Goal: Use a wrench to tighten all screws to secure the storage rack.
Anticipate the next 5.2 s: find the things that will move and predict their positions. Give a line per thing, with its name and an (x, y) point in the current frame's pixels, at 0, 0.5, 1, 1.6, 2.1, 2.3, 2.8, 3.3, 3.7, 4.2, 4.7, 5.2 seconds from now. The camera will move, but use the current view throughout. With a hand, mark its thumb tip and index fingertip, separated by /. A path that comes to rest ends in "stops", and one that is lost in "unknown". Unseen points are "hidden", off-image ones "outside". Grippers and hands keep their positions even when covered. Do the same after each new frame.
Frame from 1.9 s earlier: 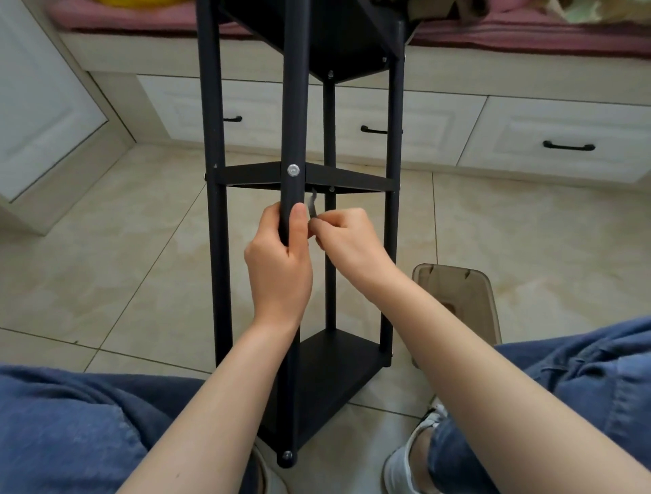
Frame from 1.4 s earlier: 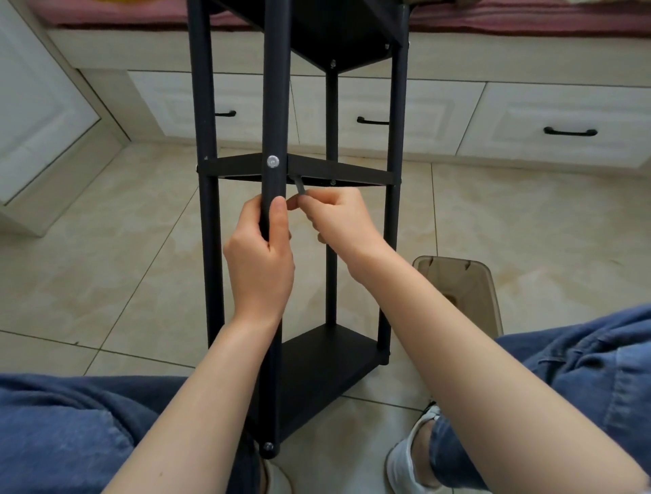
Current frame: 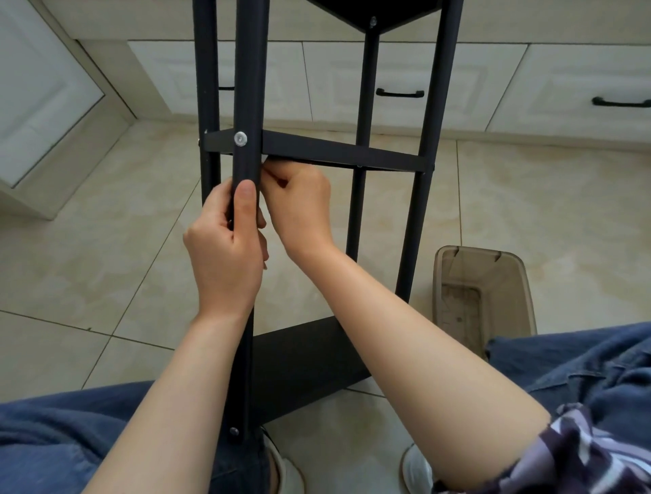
black three-tier metal storage rack: (309, 150) (297, 150) (288, 153) (293, 150) (295, 151) (295, 151) (295, 150) (296, 150) (297, 151) (295, 153) (296, 153) (303, 160)
small silver open-end wrench: (263, 161) (269, 177) (251, 170) (249, 164) (246, 163) (245, 163) (261, 172) (256, 168) (249, 167) (252, 174) (254, 181) (373, 171)
left hand: (238, 179)/(256, 194) (224, 181)/(246, 206) (215, 179)/(241, 205) (219, 179)/(242, 201) (220, 181)/(241, 202) (218, 182)/(243, 207) (224, 177)/(248, 205) (224, 180)/(245, 200) (222, 180)/(245, 202) (217, 183)/(241, 208) (221, 181)/(243, 210) (241, 197)/(252, 206)
right hand: (259, 169)/(249, 186) (269, 193)/(266, 211) (253, 179)/(256, 205) (253, 174)/(244, 194) (244, 171)/(237, 194) (245, 169)/(238, 192) (264, 182)/(253, 202) (260, 178)/(250, 200) (253, 175)/(251, 206) (242, 173)/(237, 196) (252, 192)/(252, 215) (368, 181)/(355, 199)

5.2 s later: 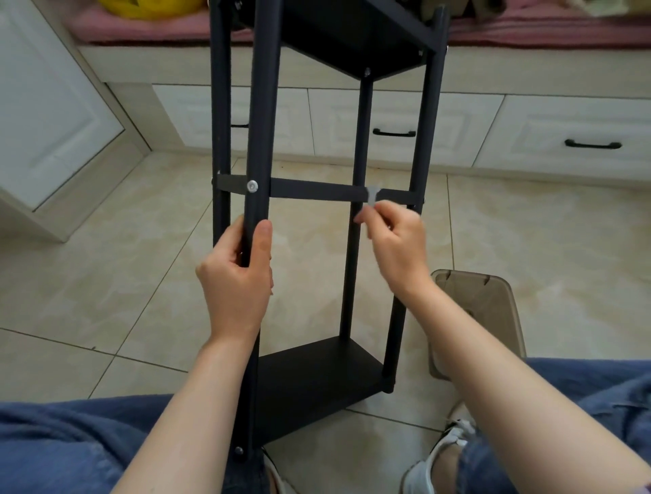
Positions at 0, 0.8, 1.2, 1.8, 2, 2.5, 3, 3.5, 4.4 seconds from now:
black three-tier metal storage rack: (313, 190) (336, 202) (334, 203) (315, 212) (317, 210) (301, 201) (313, 190) (314, 193) (330, 190)
small silver open-end wrench: (371, 201) (456, 154) (444, 136) (410, 103) (384, 65) (314, 69) (276, 72) (245, 100) (364, 196)
left hand: (263, 220)/(268, 228) (279, 249)/(272, 245) (247, 249)/(246, 261) (209, 250)/(213, 263) (210, 246)/(210, 245) (231, 252)/(199, 226) (373, 245)/(321, 171) (332, 252)/(311, 187) (335, 208)/(311, 175)
right hand: (367, 209)/(356, 224) (445, 172)/(435, 177) (433, 153)/(426, 167) (398, 131)/(388, 146) (373, 96)/(362, 117) (309, 93)/(293, 117) (271, 97)/(253, 115) (250, 127)/(238, 150) (359, 210)/(346, 225)

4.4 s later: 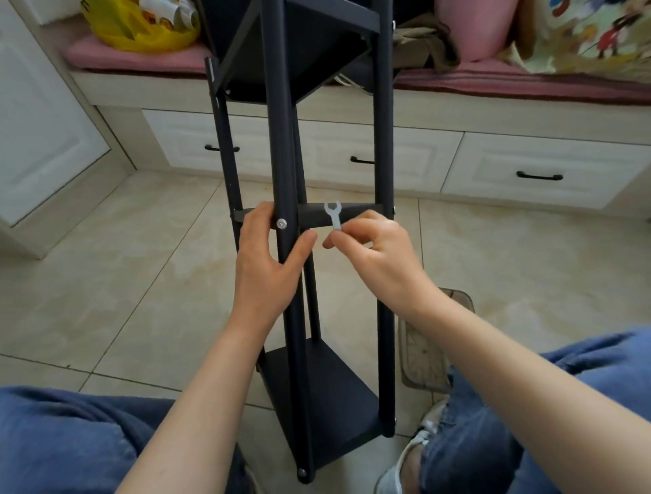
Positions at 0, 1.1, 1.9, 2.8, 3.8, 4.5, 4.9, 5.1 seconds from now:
black three-tier metal storage rack: (307, 215) (302, 214) (305, 214) (298, 209) (300, 214) (298, 211) (295, 211) (291, 210)
small silver open-end wrench: (336, 220) (295, 232) (297, 233) (276, 224) (285, 230) (279, 225) stops
left hand: (311, 229)/(291, 202) (284, 214)/(287, 199) (278, 217)/(280, 200) (263, 211)/(264, 197) (268, 218)/(269, 202) (267, 215)/(266, 197) (262, 214)/(262, 194) (258, 216)/(259, 199)
right hand: (331, 231)/(321, 243) (296, 241)/(287, 256) (302, 242)/(286, 252) (277, 228)/(271, 233) (286, 236)/(284, 257) (277, 229)/(269, 237) (273, 229)/(264, 233) (274, 231)/(264, 240)

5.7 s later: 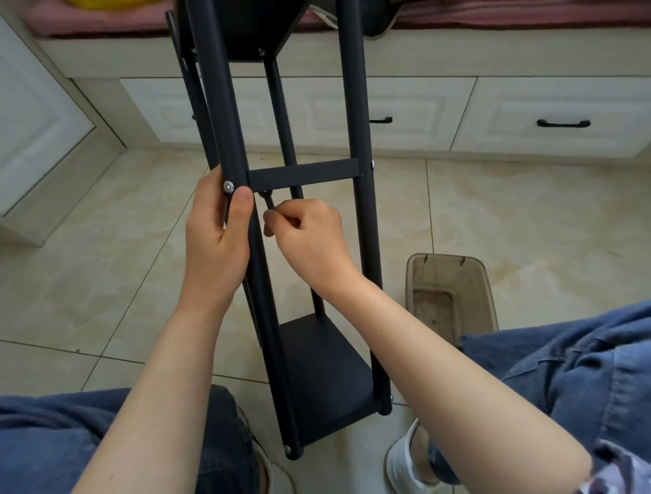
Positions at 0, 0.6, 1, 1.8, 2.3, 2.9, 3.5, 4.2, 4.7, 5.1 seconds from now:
black three-tier metal storage rack: (280, 176) (298, 180) (303, 179) (277, 177) (282, 178) (287, 178) (290, 181) (288, 182) (288, 188) (297, 188)
small silver open-end wrench: (270, 203) (273, 198) (268, 198) (256, 197) (263, 199) (267, 197) (284, 212) (304, 230) (377, 132) (374, 41)
left hand: (241, 185)/(244, 166) (254, 183)/(258, 165) (259, 179)/(265, 158) (236, 183)/(244, 166) (237, 182)/(244, 167) (240, 182)/(249, 167) (243, 182)/(252, 164) (248, 183)/(255, 169) (262, 199)/(252, 175) (280, 223)/(256, 181)
right hand: (273, 211)/(271, 239) (276, 207)/(268, 228) (273, 199)/(263, 211) (258, 205)/(248, 224) (269, 205)/(266, 231) (270, 203)/(264, 221) (262, 202)/(254, 206) (310, 239)/(307, 265) (376, 148)/(369, 172) (366, 70)/(351, 87)

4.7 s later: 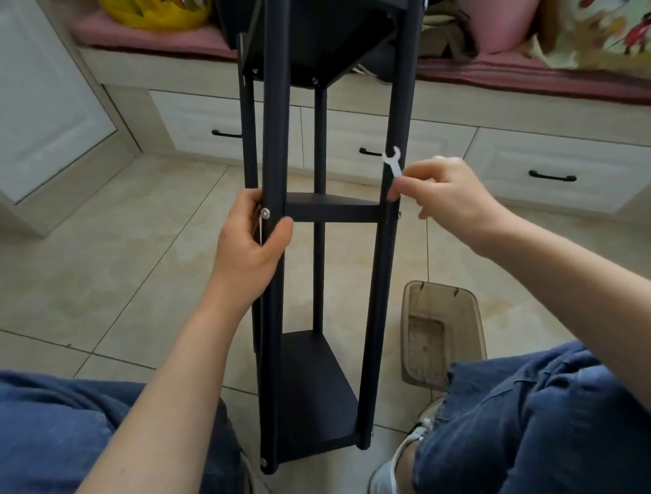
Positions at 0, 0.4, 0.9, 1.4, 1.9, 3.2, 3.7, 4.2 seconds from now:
black three-tier metal storage rack: (315, 207) (322, 208) (299, 207) (312, 209) (301, 204) (272, 195) (257, 185) (263, 187)
small silver open-end wrench: (396, 168) (401, 96) (347, 67) (303, 53) (285, 50) (279, 116) (271, 234) (245, 231)
left hand: (291, 214)/(286, 193) (302, 236)/(288, 198) (250, 220)/(248, 194) (244, 219)/(241, 202) (221, 225)/(204, 152) (269, 243)/(267, 197) (240, 226)/(251, 187) (234, 224)/(243, 191)
right hand: (393, 181)/(385, 201) (391, 117)/(378, 130) (341, 93)/(329, 115) (295, 79)/(281, 98) (274, 75)/(258, 83) (278, 137)/(264, 153) (268, 247)/(255, 250) (245, 240)/(231, 249)

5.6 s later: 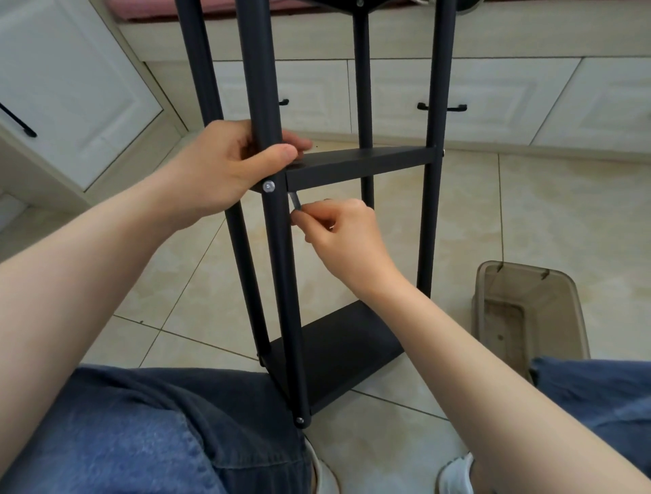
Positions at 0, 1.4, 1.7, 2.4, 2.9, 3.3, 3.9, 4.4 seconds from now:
black three-tier metal storage rack: (328, 166) (338, 159) (330, 156) (336, 155) (333, 157) stops
small silver open-end wrench: (296, 202) (282, 189) (277, 179) (279, 172) (278, 174) (283, 175) (280, 177) (279, 179)
left hand: (291, 145)/(310, 141) (282, 122)/(284, 86) (272, 118)/(273, 78) (282, 114)/(281, 71) (278, 118)/(276, 73) stops
right hand: (298, 212)/(288, 221) (285, 200)/(281, 224) (280, 187)/(283, 215) (281, 181)/(276, 201) (283, 185)/(277, 208) (283, 184)/(272, 199) (281, 174)/(269, 185) (281, 190)/(281, 217)

